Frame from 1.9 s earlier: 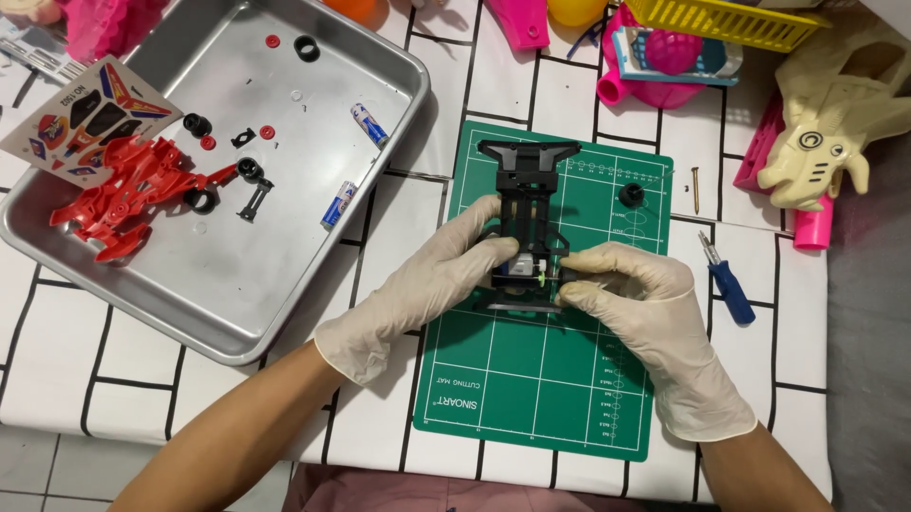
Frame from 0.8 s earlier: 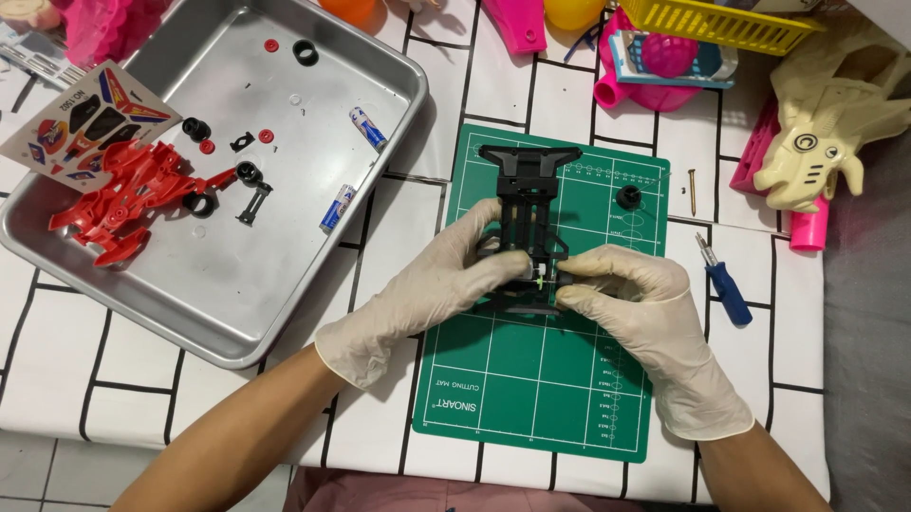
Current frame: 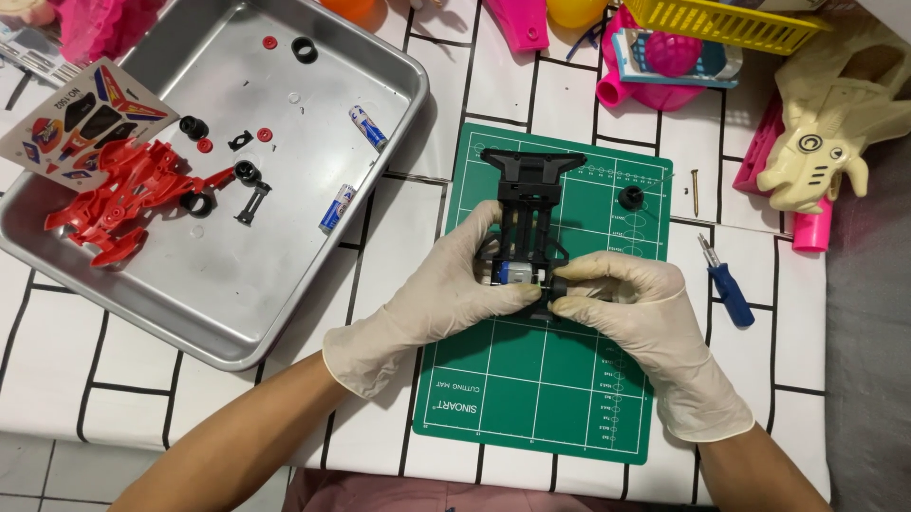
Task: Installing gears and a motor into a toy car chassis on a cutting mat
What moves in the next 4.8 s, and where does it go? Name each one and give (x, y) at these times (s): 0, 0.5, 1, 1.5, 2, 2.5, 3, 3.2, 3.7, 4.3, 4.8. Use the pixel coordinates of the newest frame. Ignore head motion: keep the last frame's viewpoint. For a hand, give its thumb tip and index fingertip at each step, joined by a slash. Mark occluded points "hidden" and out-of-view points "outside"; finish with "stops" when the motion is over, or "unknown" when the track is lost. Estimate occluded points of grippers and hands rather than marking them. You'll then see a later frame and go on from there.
black toy car chassis with motor: (527, 235) (528, 234) (531, 231) (538, 234) (557, 242) (586, 233) (592, 230) (590, 229) (606, 219) (598, 222) (591, 225)
black wheel on metal axle: (557, 287) (557, 285) (567, 278) (569, 281) (589, 289) (613, 279) (618, 276) (618, 275) (631, 267) (622, 270) (617, 272)
black wheel hub: (246, 172) (246, 172) (246, 172) (246, 172) (246, 172) (246, 172) (249, 174) (247, 174) (522, 267) (535, 272) (536, 275)
left hand: (545, 297)/(528, 233) (547, 295)/(532, 229) (546, 265)/(545, 216) (546, 272)/(547, 221) (563, 293)/(560, 240) (504, 232)/(494, 176) (235, 180)/(255, 158) (245, 183)/(246, 161) (525, 293)/(531, 256) (539, 288)/(537, 265) (538, 293)/(536, 265)
right hand: (552, 313)/(562, 274) (552, 313)/(561, 273) (559, 299)/(569, 262) (562, 302)/(575, 227) (543, 305)/(550, 235) (575, 279)/(577, 228) (579, 273)/(584, 224) (579, 271)/(584, 226) (592, 260)/(596, 212) (580, 266)/(589, 227) (577, 269)/(584, 228)

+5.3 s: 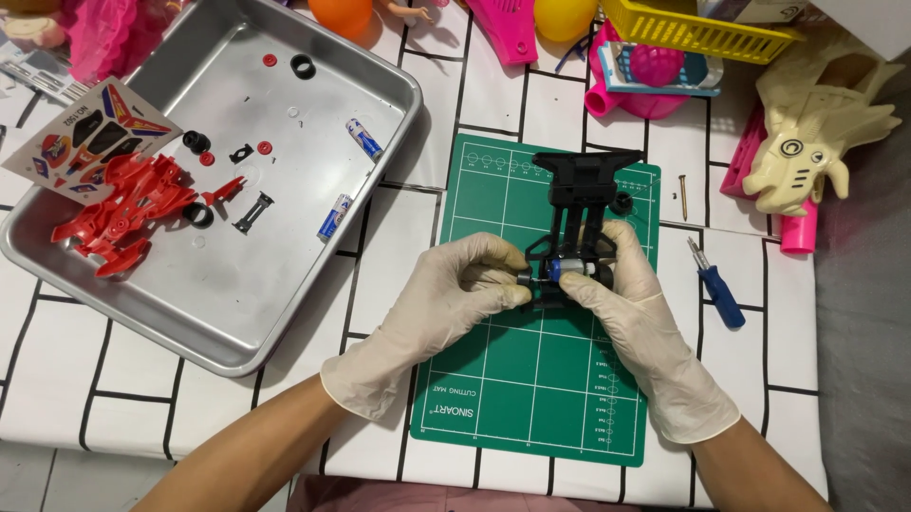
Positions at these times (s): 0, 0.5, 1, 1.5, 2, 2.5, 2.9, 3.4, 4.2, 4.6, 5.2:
left hand: (533, 301)/(526, 266) (534, 296)/(527, 264) (534, 286)/(527, 255) (535, 291)/(530, 259) (536, 288)/(530, 257) (534, 281)/(527, 257) (538, 283)/(529, 259) (533, 283)/(528, 257) (533, 287)/(526, 257) (532, 284)/(525, 253) (525, 284)/(524, 254)
right hand: (557, 273)/(572, 230) (553, 271)/(571, 231) (553, 263)/(572, 226) (552, 262)/(571, 226) (552, 259)/(570, 222) (548, 259)/(568, 222) (546, 261)/(566, 223) (552, 257)/(572, 220) (546, 261)/(566, 224) (544, 255)/(565, 219) (537, 280)/(571, 215)

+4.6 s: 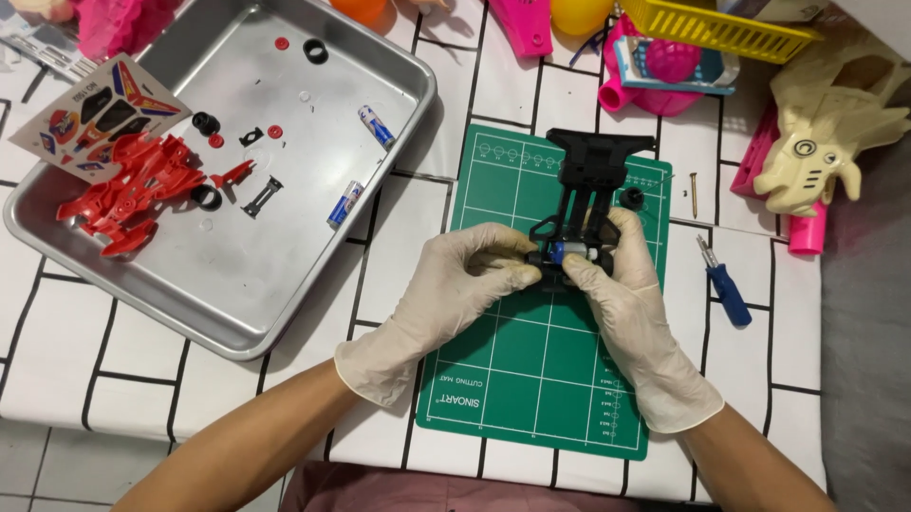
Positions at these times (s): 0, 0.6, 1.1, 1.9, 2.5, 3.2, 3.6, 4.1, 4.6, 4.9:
black toy car chassis with motor: (585, 212) (590, 211) (598, 216) (612, 207) (611, 204) (609, 197) (607, 199) (601, 204) stops
black wheel on metal axle: (606, 262) (603, 266) (608, 274) (624, 270) (622, 263) (620, 251) stops
black wheel hub: (534, 257) (535, 257) (537, 266) (555, 259) (554, 250) (552, 239) hidden hidden hidden hidden
black rubber tire: (208, 198) (208, 198) (208, 198) (202, 197) (458, 247) (539, 235) (543, 237) (543, 244) stops
left hand: (544, 276)/(538, 246) (540, 275)/(538, 246) (540, 299)/(537, 250) (209, 213)/(224, 188) (463, 269)/(462, 206) (534, 250)/(542, 222) (536, 249)/(544, 227) (536, 259)/(537, 236) stops
right hand: (557, 248)/(579, 213) (551, 272)/(585, 209) (551, 278)/(590, 211) (566, 267)/(601, 202) (565, 258)/(603, 196) (559, 249)/(600, 196) (557, 250)/(599, 196) (551, 254)/(594, 200) stops

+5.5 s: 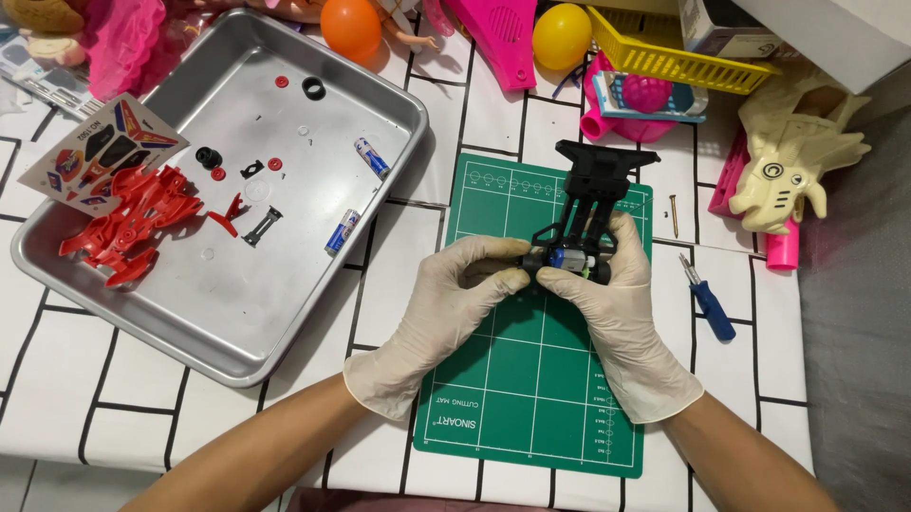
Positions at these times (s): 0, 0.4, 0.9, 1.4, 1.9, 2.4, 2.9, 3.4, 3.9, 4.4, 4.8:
right hand: (540, 270)/(578, 218) (535, 273)/(577, 219) (528, 275)/(568, 225) (523, 281)/(572, 228) (524, 284)/(571, 226) (531, 272)/(572, 225) (526, 276)/(572, 225) (528, 277)/(574, 226) (532, 268)/(577, 223) (527, 270)/(574, 226) (519, 277)/(568, 227)

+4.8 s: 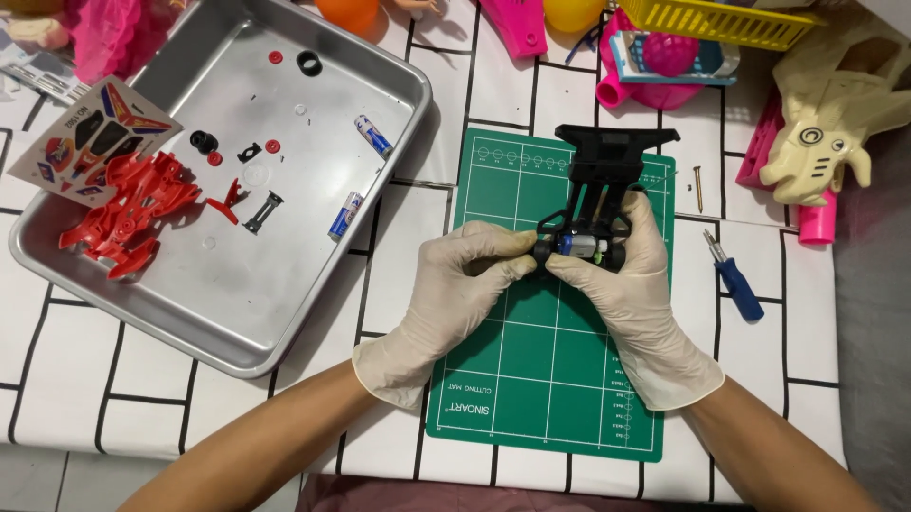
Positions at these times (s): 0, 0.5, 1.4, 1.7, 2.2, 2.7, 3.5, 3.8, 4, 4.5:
left hand: (537, 263)/(530, 238) (540, 273)/(532, 247) (543, 262)/(537, 229) (545, 263)/(541, 232) (548, 264)/(539, 238) (542, 268)/(535, 245) (546, 265)/(536, 237) (551, 258)/(543, 230) (543, 253)/(536, 220) (545, 268)/(538, 236)
right hand: (531, 260)/(584, 205) (539, 267)/(587, 207) (548, 256)/(590, 205) (546, 260)/(594, 205) (549, 258)/(594, 206) (538, 266)/(587, 207) (543, 257)/(592, 193) (549, 255)/(591, 194) (553, 249)/(588, 194) (544, 264)/(586, 200)

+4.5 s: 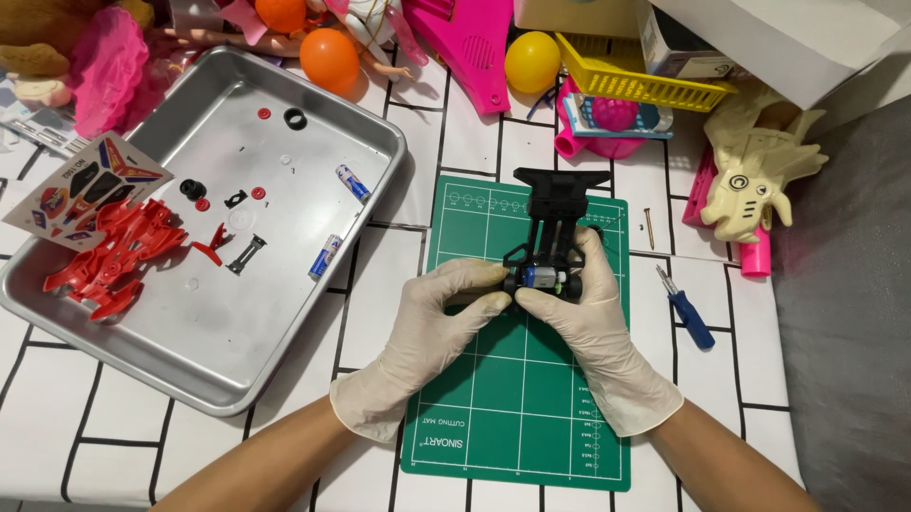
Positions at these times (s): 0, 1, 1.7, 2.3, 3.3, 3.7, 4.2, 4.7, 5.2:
black toy car chassis with motor: (551, 240) (551, 242) (550, 246) (551, 241) (483, 273) (485, 277) (485, 283) (486, 283) (494, 289)
black wheel on metal axle: (572, 286) (573, 286) (573, 292) (573, 286) (524, 309) (520, 321) (511, 334) stops
black rubber tire: (510, 283) (510, 287) (509, 284) (511, 275) (459, 319) (453, 321) (446, 323) (448, 323) hidden
black wheel hub with metal axle: hidden hidden hidden hidden (592, 236) (592, 228) (580, 266) stops
left hand: (512, 301)/(505, 271) (517, 306)/(509, 274) (516, 302)/(505, 273) (521, 288)/(508, 272) (476, 259)/(469, 226) (468, 257)/(458, 224) (469, 258)/(463, 226) (477, 259)/(470, 225) (487, 268)/(481, 230)
right hand: (512, 297)/(548, 238) (513, 291)/(549, 241) (508, 300)/(550, 235) (515, 289)/(548, 238) (612, 238)/(669, 204) (588, 235)/(604, 207) (568, 265)/(568, 247) (568, 272)/(562, 267) (583, 263)/(571, 261)

